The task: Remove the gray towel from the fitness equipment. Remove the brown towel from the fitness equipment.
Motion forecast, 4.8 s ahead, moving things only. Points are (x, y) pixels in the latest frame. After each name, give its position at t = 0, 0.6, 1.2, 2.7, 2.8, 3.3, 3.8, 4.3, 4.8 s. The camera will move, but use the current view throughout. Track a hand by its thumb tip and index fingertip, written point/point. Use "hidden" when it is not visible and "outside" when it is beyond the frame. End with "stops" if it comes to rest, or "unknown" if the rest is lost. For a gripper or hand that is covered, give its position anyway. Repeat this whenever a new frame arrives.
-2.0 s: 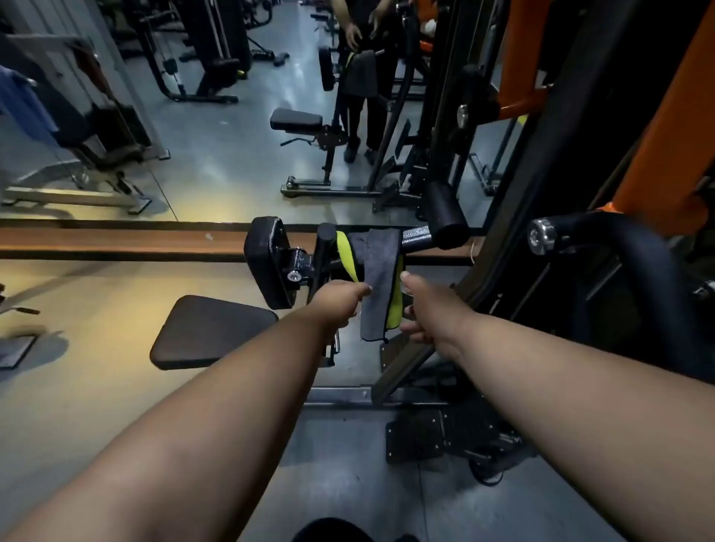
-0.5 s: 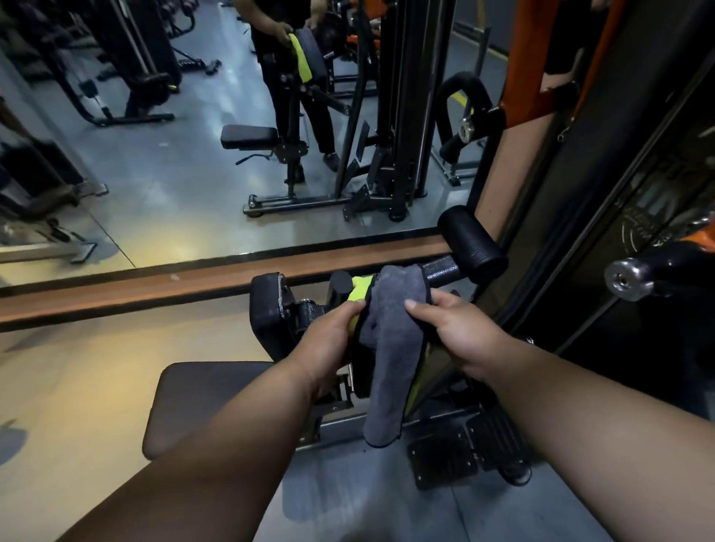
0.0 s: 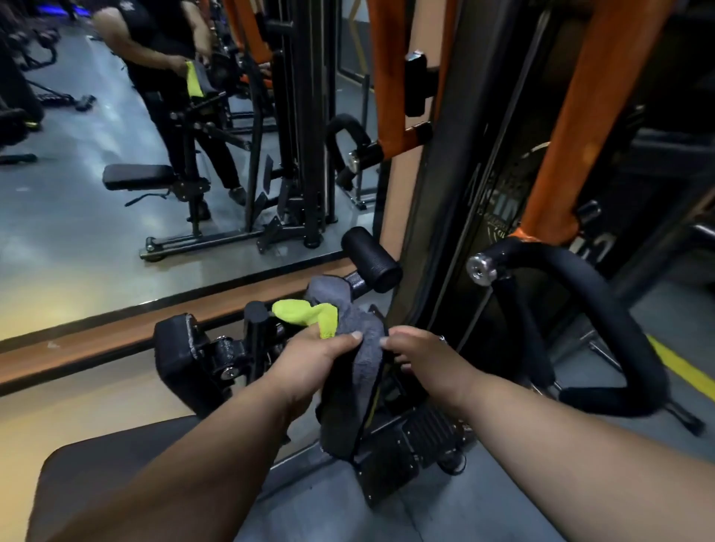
gray towel with lime-green side: (349, 360) (380, 459) outside hidden hidden hidden hidden hidden hidden
left hand: (359, 336)/(363, 330) (379, 420)/(388, 405) outside unknown
right hand: (375, 335)/(372, 347) (402, 380)/(385, 381) outside unknown

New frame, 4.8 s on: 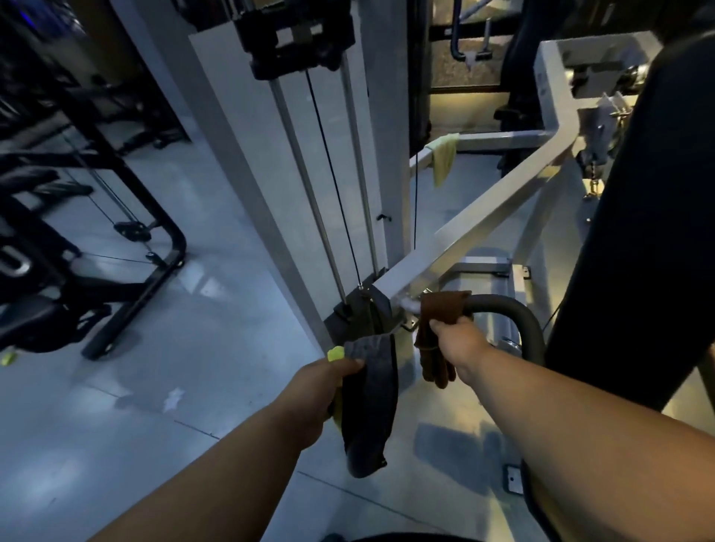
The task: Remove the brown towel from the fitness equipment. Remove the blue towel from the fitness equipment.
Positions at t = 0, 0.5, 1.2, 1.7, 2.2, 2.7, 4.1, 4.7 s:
gray towel with lime-green side: (368, 400) (370, 385) (341, 371) (278, 383) (281, 409) (437, 492) outside outside
brown towel: (439, 333) (433, 351) (403, 370) (364, 374) (363, 415) (472, 521) outside outside
left hand: (362, 366)/(362, 370) (365, 350)/(359, 356) (341, 320)/(366, 328) (302, 337)/(323, 341) (314, 403)/(334, 390) outside outside outside
right hand: (432, 319)/(433, 319) (433, 300)/(420, 301) (364, 333)/(363, 308) (295, 368)/(287, 367) (319, 404)/(326, 389) outside outside outside

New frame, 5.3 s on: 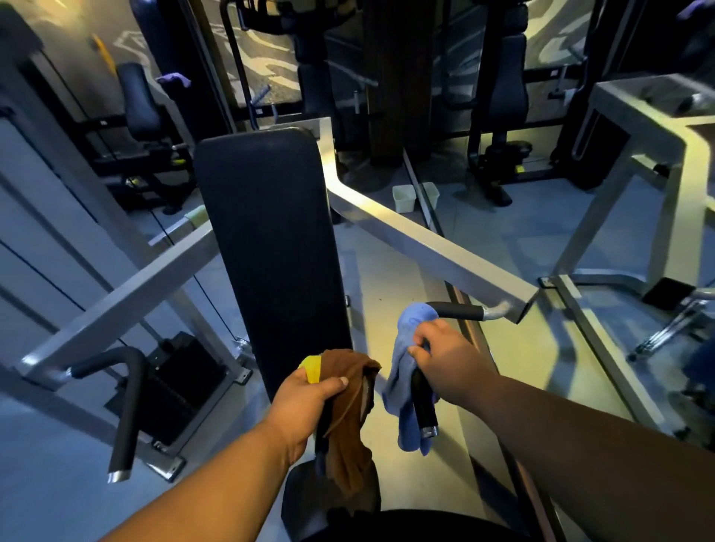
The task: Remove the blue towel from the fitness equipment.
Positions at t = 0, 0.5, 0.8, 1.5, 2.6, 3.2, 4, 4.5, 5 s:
gray towel with lime-green side: (312, 368) (310, 351) (290, 350) (200, 348) (149, 368) (155, 421) outside hidden outside
brown towel: (347, 413) (344, 396) (324, 400) (234, 382) (183, 427) (216, 494) outside hidden outside
blue towel: (407, 374) (396, 395) (380, 399) (322, 381) (269, 397) (277, 431) outside outside outside
left hand: (345, 381)/(344, 371) (345, 362)/(349, 355) (327, 364)/(336, 358) (236, 349)/(241, 342) (199, 373)/(213, 364) (202, 426)/(212, 411) outside outside outside
right hand: (416, 344)/(419, 351) (369, 330)/(375, 330) (346, 350)/(339, 323) (273, 307)/(276, 312) (204, 340)/(211, 334) (238, 401)/(243, 412) outside unknown

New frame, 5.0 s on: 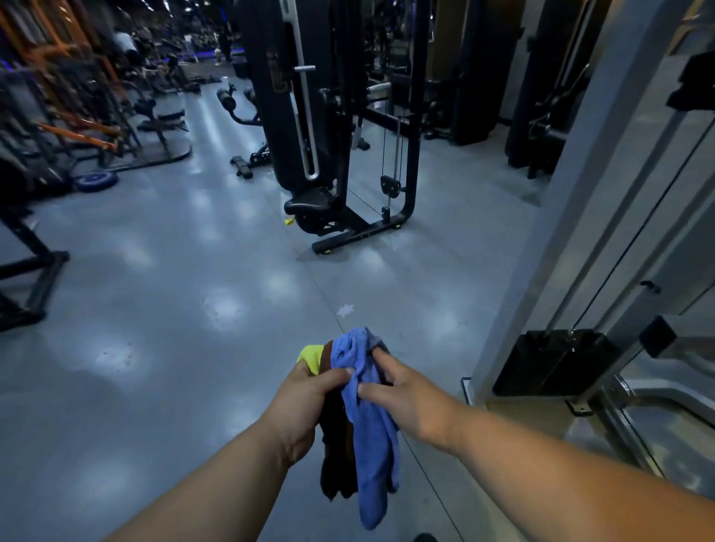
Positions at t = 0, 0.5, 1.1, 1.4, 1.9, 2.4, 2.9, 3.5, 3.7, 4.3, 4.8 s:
gray towel with lime-green side: (311, 358) (309, 264) (320, 175) (353, 171) (376, 137) (428, 118) (489, 111) (553, 98) (587, 96) (684, 103) outside
brown towel: (336, 430) (336, 309) (325, 199) (353, 198) (380, 156) (425, 133) (479, 126) (540, 113) (570, 110) (658, 118) outside
blue towel: (369, 419) (359, 300) (344, 204) (368, 195) (392, 154) (437, 134) (490, 127) (552, 113) (582, 111) (672, 115) outside
left hand: (348, 378)/(357, 364) (345, 277)/(357, 265) (345, 191)/(345, 172) (368, 180)/(373, 179) (392, 147)/(397, 142) (440, 125)/(445, 123) (493, 121)/(499, 116) (562, 104)/(565, 105) (593, 104)/(596, 101) (686, 107)/(687, 112) outside
right hand: (361, 387)/(348, 353) (352, 268)/(343, 261) (351, 193)/(346, 187) (374, 176)/(370, 172) (394, 140)/(394, 140) (444, 125)/(444, 123) (501, 118)/(499, 117) (566, 105)/(565, 102) (597, 104)/(596, 103) (696, 104)/(693, 103) outside

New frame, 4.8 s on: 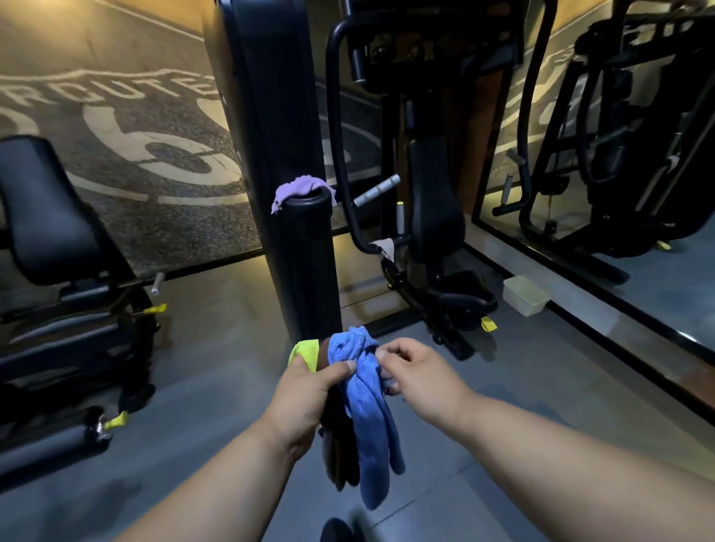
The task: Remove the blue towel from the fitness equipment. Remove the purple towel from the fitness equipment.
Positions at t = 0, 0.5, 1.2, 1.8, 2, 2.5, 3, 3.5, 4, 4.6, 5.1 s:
gray towel with lime-green side: (305, 353) (293, 264) (272, 247) (287, 243) (297, 235) (343, 213) (369, 203) (398, 216) (416, 209) (380, 208) (366, 207)
brown towel: (337, 427) (314, 303) (302, 284) (320, 284) (329, 276) (372, 257) (391, 247) (411, 256) (438, 247) (404, 236) (391, 230)
blue towel: (366, 408) (335, 295) (318, 270) (336, 266) (345, 261) (388, 256) (410, 246) (428, 262) (456, 250) (418, 238) (403, 230)
purple towel: (302, 188) (302, 188) (297, 189) (323, 191) (350, 210) (382, 222) (404, 218) (433, 233) (448, 226) (411, 221) (393, 217)
left hand: (352, 367)/(354, 358) (326, 272)/(323, 269) (307, 251)/(298, 250) (322, 242)/(311, 245) (334, 236)/(325, 236) (377, 214)/(372, 216) (403, 200)/(402, 205) (429, 227)/(425, 224) (445, 215)/(436, 216) (409, 209)/(398, 214) (395, 204)/(382, 213)
right hand: (381, 352)/(375, 364) (337, 237)/(339, 240) (315, 184)/(309, 182) (341, 190)/(339, 191) (341, 194)/(355, 201) (384, 204)/(384, 210) (402, 205)/(408, 208) (439, 224)/(438, 222) (466, 209)/(465, 208) (429, 208)/(429, 205) (407, 215)/(403, 215)

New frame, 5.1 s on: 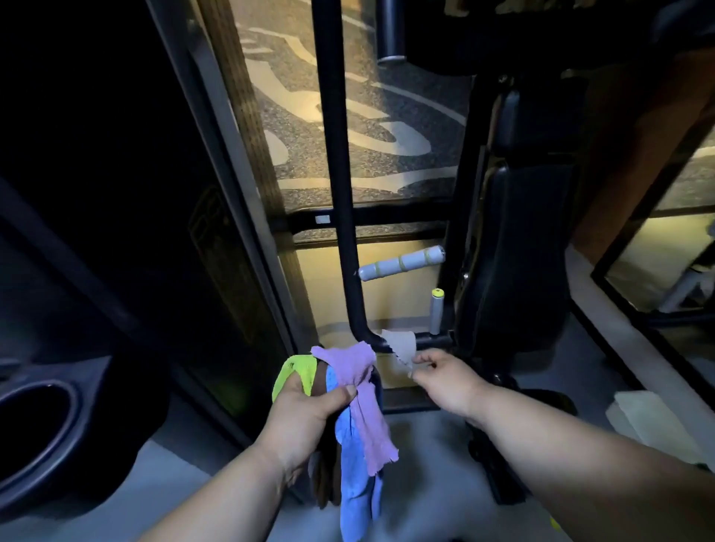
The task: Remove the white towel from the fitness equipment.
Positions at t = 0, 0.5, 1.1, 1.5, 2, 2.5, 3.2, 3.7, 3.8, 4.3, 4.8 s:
gray towel with lime-green side: (295, 372) (299, 377) (303, 390) (313, 393) (330, 376) (324, 363) (328, 392) (405, 506) outside outside hidden
brown towel: (325, 458) (344, 433) (353, 437) (364, 441) (378, 426) (366, 420) (352, 477) outside outside outside hidden
blue towel: (354, 464) (372, 430) (378, 433) (387, 434) (401, 421) (391, 415) (380, 495) outside outside outside hidden
purple towel: (362, 393) (360, 384) (360, 389) (369, 394) (384, 379) (383, 373) (384, 411) outside outside outside hidden
small white towel: (400, 345) (400, 345) (399, 338) (399, 339) (397, 339) (386, 344) (395, 424) outside outside outside hidden
left hand: (357, 392)/(342, 377) (351, 383)/(337, 379) (351, 390)/(338, 391) (361, 391)/(344, 393) (376, 377)/(360, 376) (377, 363)/(361, 365) (395, 405)/(368, 390) outside/(454, 535) outside outside unknown
right hand: (412, 373)/(410, 361) (404, 358)/(402, 345) (396, 358)/(395, 336) unknown

